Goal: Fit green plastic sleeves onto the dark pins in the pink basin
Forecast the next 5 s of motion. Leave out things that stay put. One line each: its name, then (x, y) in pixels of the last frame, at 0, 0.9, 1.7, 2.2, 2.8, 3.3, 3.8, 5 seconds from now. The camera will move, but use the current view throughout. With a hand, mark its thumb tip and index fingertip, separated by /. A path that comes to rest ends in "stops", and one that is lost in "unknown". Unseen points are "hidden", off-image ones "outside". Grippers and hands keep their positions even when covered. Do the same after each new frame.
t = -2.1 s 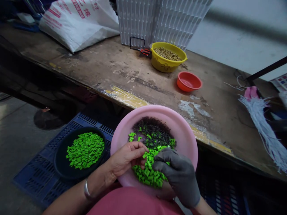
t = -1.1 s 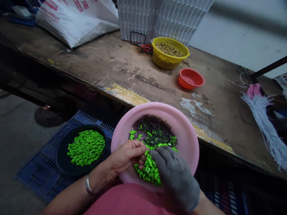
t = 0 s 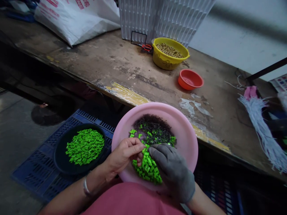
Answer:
green plastic sleeve: (145, 147) (148, 157) hidden hidden hidden hidden hidden hidden
dark metal pin: (148, 148) (150, 155) hidden hidden hidden hidden hidden hidden
left hand: (146, 145)/(141, 151) (147, 154)/(148, 156) (134, 162)/(136, 165) (136, 165)/(140, 169) (150, 155)/(149, 153) (151, 150)/(149, 150) (150, 149)/(148, 152) (148, 150)/(145, 150)
right hand: (155, 155)/(148, 152) (147, 154)/(151, 154) (141, 149)/(141, 150) (140, 151)/(141, 152) (160, 147)/(157, 148) (157, 151)/(155, 151) (156, 152)/(153, 153) (154, 151)/(150, 154)

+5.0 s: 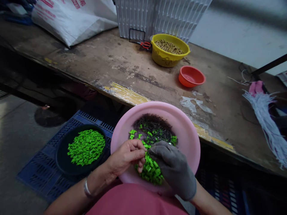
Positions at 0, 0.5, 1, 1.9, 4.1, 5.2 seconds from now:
pink plastic basin: (155, 148) (155, 148) (155, 148) (155, 148) (161, 189) (154, 160)
left hand: (146, 151)/(144, 151) (147, 154)/(145, 154) (147, 164)/(149, 170) (78, 145)/(71, 137) (113, 171)/(119, 155) (111, 168)/(111, 151)
right hand: (153, 152)/(149, 155) (149, 153)/(150, 159) (148, 165)/(160, 175) (141, 185)/(142, 188) (135, 192)/(135, 193) (135, 166)/(134, 170)

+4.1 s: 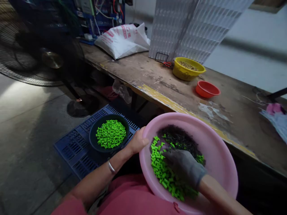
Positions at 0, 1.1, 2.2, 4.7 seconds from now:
pink plastic basin: (187, 164) (179, 141) (178, 151) (180, 151)
left hand: (149, 141)/(153, 131) (146, 139)/(146, 127) (146, 146)/(145, 132) (170, 130)/(167, 130)
right hand: (166, 159)/(165, 162) (160, 148)/(158, 152) (155, 139)/(152, 139) (167, 138)/(165, 139)

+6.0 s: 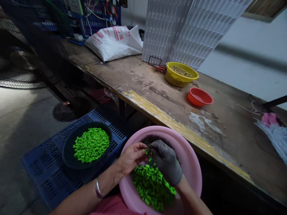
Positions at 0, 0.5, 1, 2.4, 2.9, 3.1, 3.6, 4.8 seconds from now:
green plastic sleeve: (146, 151) (145, 150) (144, 149) (140, 157) hidden hidden hidden hidden
dark metal pin: (149, 148) (147, 147) (147, 147) (141, 155) hidden hidden hidden hidden
left hand: (147, 151)/(146, 148) (145, 148)/(146, 150) (144, 146)/(145, 147) (139, 155)/(141, 156) (95, 142)/(96, 140) (121, 161)/(124, 161) (139, 180)/(137, 182) (143, 162)/(144, 156)
right hand: (152, 149)/(149, 150) (151, 151)/(146, 152) (148, 148)/(148, 155) (139, 155)/(144, 166) (139, 158)/(138, 161) (138, 157)/(137, 159) (139, 156)/(139, 158) (150, 159)/(147, 158)

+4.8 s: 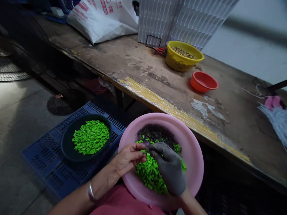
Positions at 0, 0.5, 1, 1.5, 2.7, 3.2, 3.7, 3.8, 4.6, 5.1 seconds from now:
green plastic sleeve: (144, 152) (145, 150) (145, 150) (146, 150) (110, 138) hidden hidden hidden hidden hidden
left hand: (145, 153)/(145, 147) (146, 150)/(147, 150) (147, 152)/(144, 150) (145, 152)/(146, 153) (109, 141)/(109, 139) (132, 153)/(136, 154) (140, 154)/(138, 158) (139, 154)/(138, 158) (141, 146)/(146, 144) (146, 150)/(145, 148)
right hand: (152, 150)/(149, 150) (150, 153)/(146, 152) (150, 152)/(147, 154) (148, 152)/(149, 160) (140, 153)/(140, 159) (132, 161)/(130, 159) (127, 164)/(126, 158) (134, 164)/(131, 165) (146, 150)/(144, 152) (148, 147)/(148, 151)

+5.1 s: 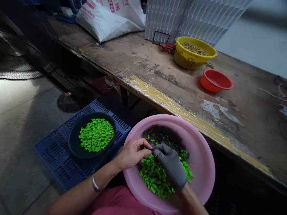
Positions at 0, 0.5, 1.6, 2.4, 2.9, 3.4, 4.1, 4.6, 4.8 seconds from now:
left hand: (151, 152)/(151, 150) (151, 149)/(150, 145) (152, 153)/(152, 147) (152, 152)/(149, 150) (151, 153)/(151, 147) (151, 148)/(148, 145) (151, 147)/(148, 153) (151, 145)/(147, 151) (150, 146)/(144, 150)
right hand: (153, 149)/(154, 153) (154, 148)/(151, 150) (155, 149)/(152, 149) (158, 146)/(159, 159) (159, 149)/(155, 147) (157, 153)/(152, 153) (156, 155)/(150, 154) (154, 150)/(149, 154) (156, 152)/(149, 151)

